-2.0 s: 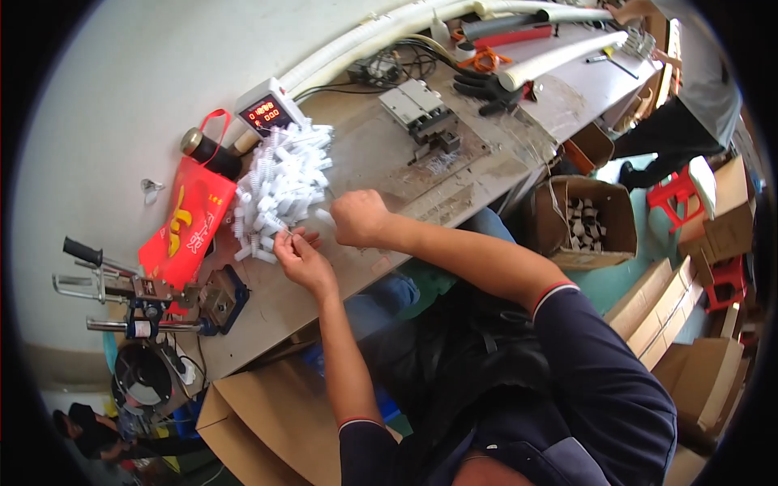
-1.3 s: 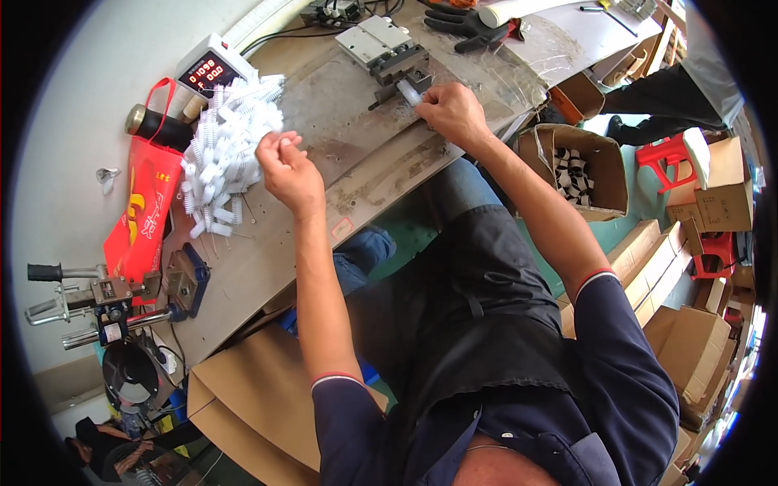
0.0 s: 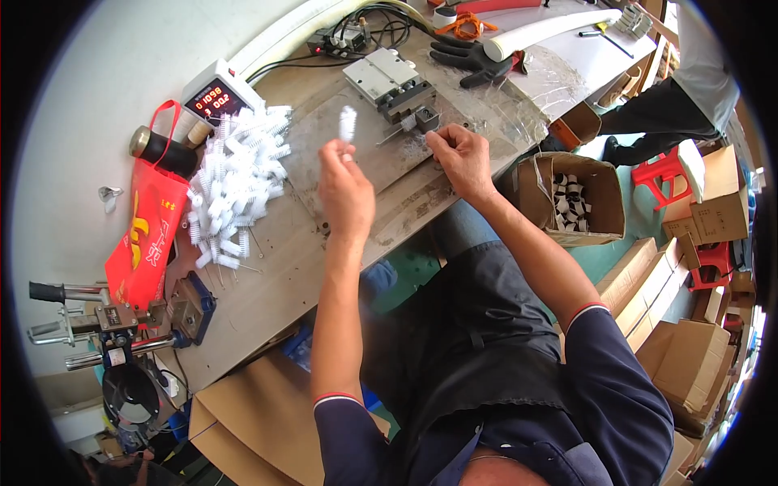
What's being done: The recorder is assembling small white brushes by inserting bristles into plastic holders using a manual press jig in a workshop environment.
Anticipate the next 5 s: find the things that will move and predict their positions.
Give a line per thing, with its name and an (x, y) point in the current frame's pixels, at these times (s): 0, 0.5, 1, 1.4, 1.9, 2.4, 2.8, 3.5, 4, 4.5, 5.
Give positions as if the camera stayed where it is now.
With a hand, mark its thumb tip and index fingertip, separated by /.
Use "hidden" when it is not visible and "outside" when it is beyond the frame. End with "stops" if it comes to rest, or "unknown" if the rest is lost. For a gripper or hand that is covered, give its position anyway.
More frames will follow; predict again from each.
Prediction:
bunch of small white brushes: (348, 123) (405, 128) (283, 167) (250, 207) (249, 200) (253, 207) (257, 209) (282, 192) (276, 192) (284, 187) (400, 130)
small white brush: hidden hidden hidden hidden hidden (331, 156) (394, 149) (420, 127) (420, 123) (412, 119) hidden
left hand: (347, 157)/(344, 146) (391, 146)/(391, 137) (297, 191)/(294, 187) (264, 219)/(267, 217) (270, 211)/(269, 210) (272, 214)/(266, 210) (273, 215)/(265, 208) (287, 210)/(283, 201) (282, 210)/(272, 198) (294, 203)/(286, 191) (384, 150)/(381, 137)
right hand: (430, 136)/(435, 147) (431, 132)/(434, 141) (424, 137)/(427, 142) (296, 162)/(297, 155) (263, 155)/(272, 156) (358, 176)/(361, 174) (419, 161)/(423, 161) (437, 146)/(441, 147) (436, 141)/(439, 144) stops

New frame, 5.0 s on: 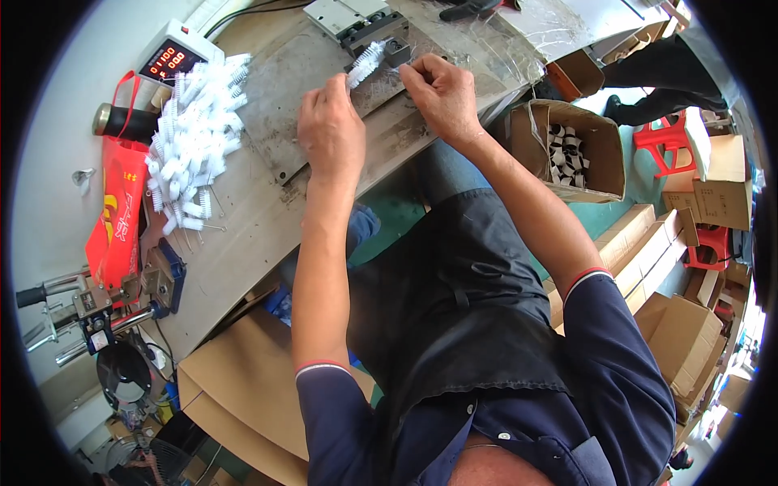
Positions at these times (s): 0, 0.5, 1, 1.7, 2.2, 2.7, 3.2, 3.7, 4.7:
bunch of small white brushes: (365, 64) (367, 60) (244, 139) (179, 254) (180, 249) (178, 246) (175, 248) (230, 134) (320, 63)
small white brush: hidden hidden hidden hidden hidden (266, 190) (369, 86) (389, 60) (377, 55)
left hand: (346, 88)/(342, 73) (345, 87)/(343, 81) (270, 152)/(265, 137) (201, 251)/(195, 248) (202, 248)/(194, 244) (201, 248)/(194, 243) (203, 236)/(196, 236) (256, 145)/(241, 135) (314, 96)/(305, 77)
right hand: (404, 71)/(411, 76) (403, 67)/(411, 74) (404, 73)/(411, 76) (200, 210)/(205, 196) (262, 181)/(278, 168) (274, 170)/(269, 169) (383, 100)/(390, 102) (405, 72)/(410, 76) (400, 61)/(408, 72)

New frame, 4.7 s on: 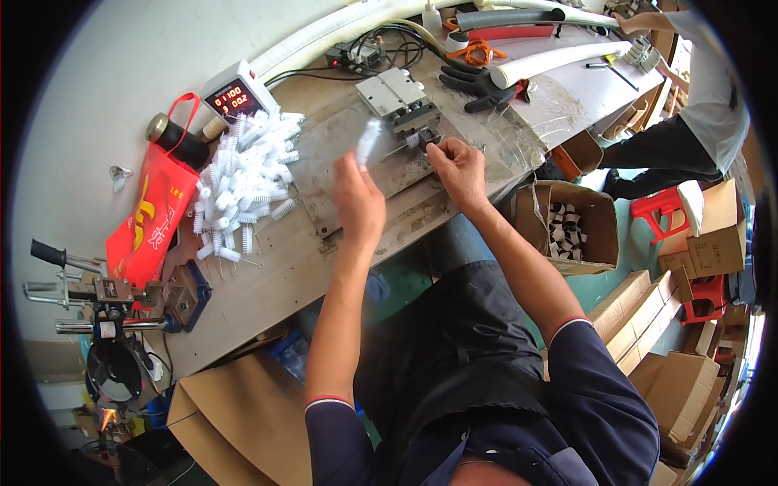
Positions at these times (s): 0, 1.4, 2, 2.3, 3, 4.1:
bunch of small white brushes: (368, 140) (239, 238) (229, 245) (237, 236) (302, 158) (303, 159)
small white brush: hidden hidden hidden (360, 188) (421, 149) (416, 140)
left hand: (360, 168)/(355, 149) (260, 231)/(265, 229) (248, 242)/(248, 237) (255, 240)/(249, 232) (305, 174)/(295, 158) (311, 177)/(297, 160)
right hand: (431, 148)/(436, 157) (312, 228)/(313, 225) (305, 223)/(304, 216) (378, 203)/(375, 192) (436, 166)/(437, 166) (427, 152)/(432, 156)

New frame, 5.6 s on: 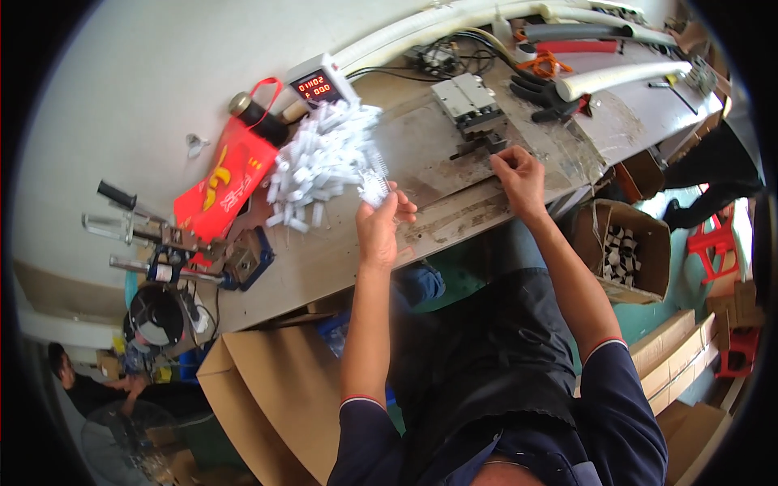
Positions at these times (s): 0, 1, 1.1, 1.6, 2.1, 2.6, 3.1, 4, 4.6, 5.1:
bunch of small white brushes: (372, 186) (271, 259) (270, 260) (359, 170) (387, 150) (391, 147) (456, 151) (432, 157) (450, 162) (489, 160)
small white brush: hidden hidden (328, 215) (493, 155) (491, 148) (492, 149) (483, 144) (465, 148) (484, 155) hidden
left hand: (391, 193)/(392, 185) (288, 252)/(281, 248) (288, 252)/(282, 248) (372, 170)/(369, 161) (398, 161)/(397, 159) (394, 161)/(391, 156) (440, 167)/(438, 152) (447, 172)/(447, 169) (467, 178)/(467, 177) (496, 183)/(493, 183)
right hand: (494, 160)/(496, 164) (320, 227)/(321, 225) (354, 224)/(358, 222) (504, 173)/(508, 175) (501, 165)/(505, 170) (503, 164)/(507, 168) (498, 156)/(503, 162) (503, 148)/(497, 152) (499, 153)/(493, 158) (502, 156)/(500, 165)

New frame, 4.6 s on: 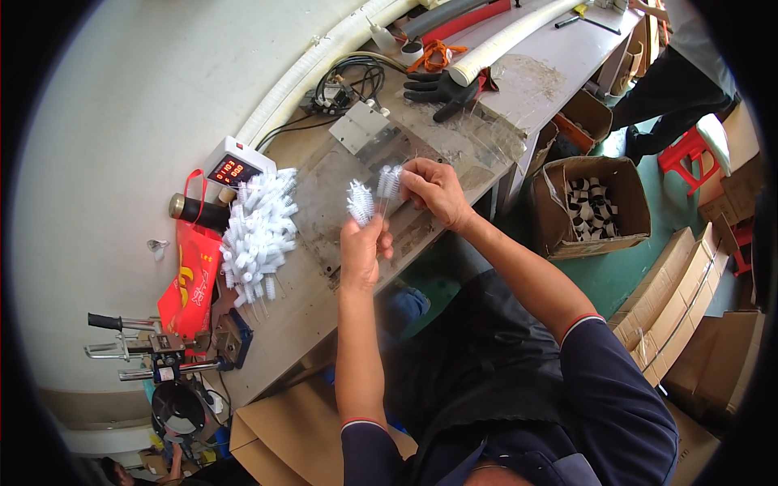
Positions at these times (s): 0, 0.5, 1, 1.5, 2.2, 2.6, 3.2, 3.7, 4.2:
bunch of small white brushes: (360, 203) (395, 185) (252, 300) (261, 319) (335, 256) (312, 219) (312, 211) (309, 213) (319, 211)
small white brush: hidden hidden hidden hidden (346, 221) (397, 180) (397, 170) stops
left hand: (380, 213)/(382, 209) (410, 205)/(409, 205) (265, 305)/(260, 311) (273, 326)/(273, 329) (360, 254)/(359, 258) (334, 221)/(336, 222) (327, 213)/(321, 207) (322, 214)/(312, 206) (329, 218)/(321, 209)
right hand: (401, 175)/(400, 181) (407, 176)/(410, 184) (399, 176)/(401, 184) (397, 181)/(401, 188) (352, 239)/(358, 244) (409, 193)/(415, 199) (409, 180)/(415, 181) (412, 177)/(417, 177) (406, 171)/(416, 174)

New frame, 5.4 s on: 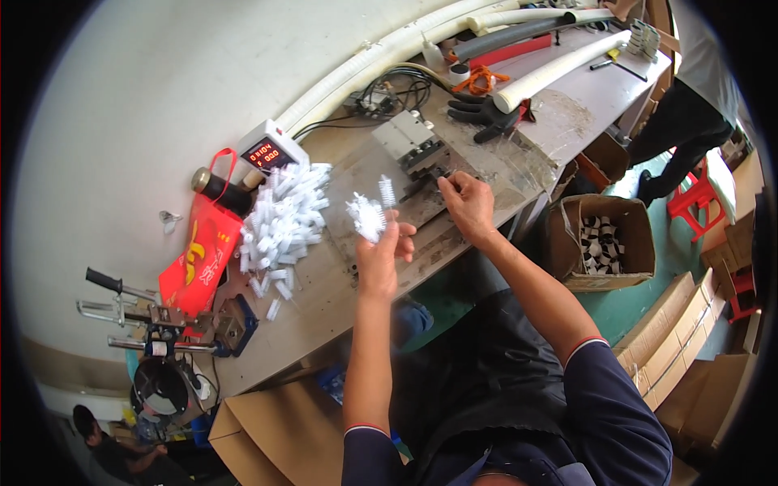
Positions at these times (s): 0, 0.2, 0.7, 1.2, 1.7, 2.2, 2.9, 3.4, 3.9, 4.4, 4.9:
bunch of small white brushes: (366, 216) (367, 225) (287, 281) (308, 279) (313, 271) (268, 295) (273, 290) (333, 210) (343, 210) (344, 209) (360, 206)
small white brush: hidden hidden hidden hidden hidden hidden (347, 248) (433, 187) (436, 184) (437, 182) (428, 178)
left hand: (393, 222)/(396, 215) (392, 230)/(395, 222) (304, 289)/(296, 286) (310, 303)/(301, 296) (314, 291)/(304, 285) (275, 313)/(264, 309) (283, 309)/(268, 302) (341, 224)/(339, 216) (349, 221)/(347, 216) (346, 220)/(343, 220) (361, 218)/(356, 216)
right hand: (442, 180)/(449, 188) (442, 181)/(448, 188) (443, 179)/(451, 185) (443, 179)/(451, 186) (445, 179)/(453, 186) (341, 272)/(346, 268) (372, 259)/(376, 255) (451, 204)/(455, 203) (453, 199)/(457, 199) (452, 195)/(458, 195) (441, 191)/(452, 197)

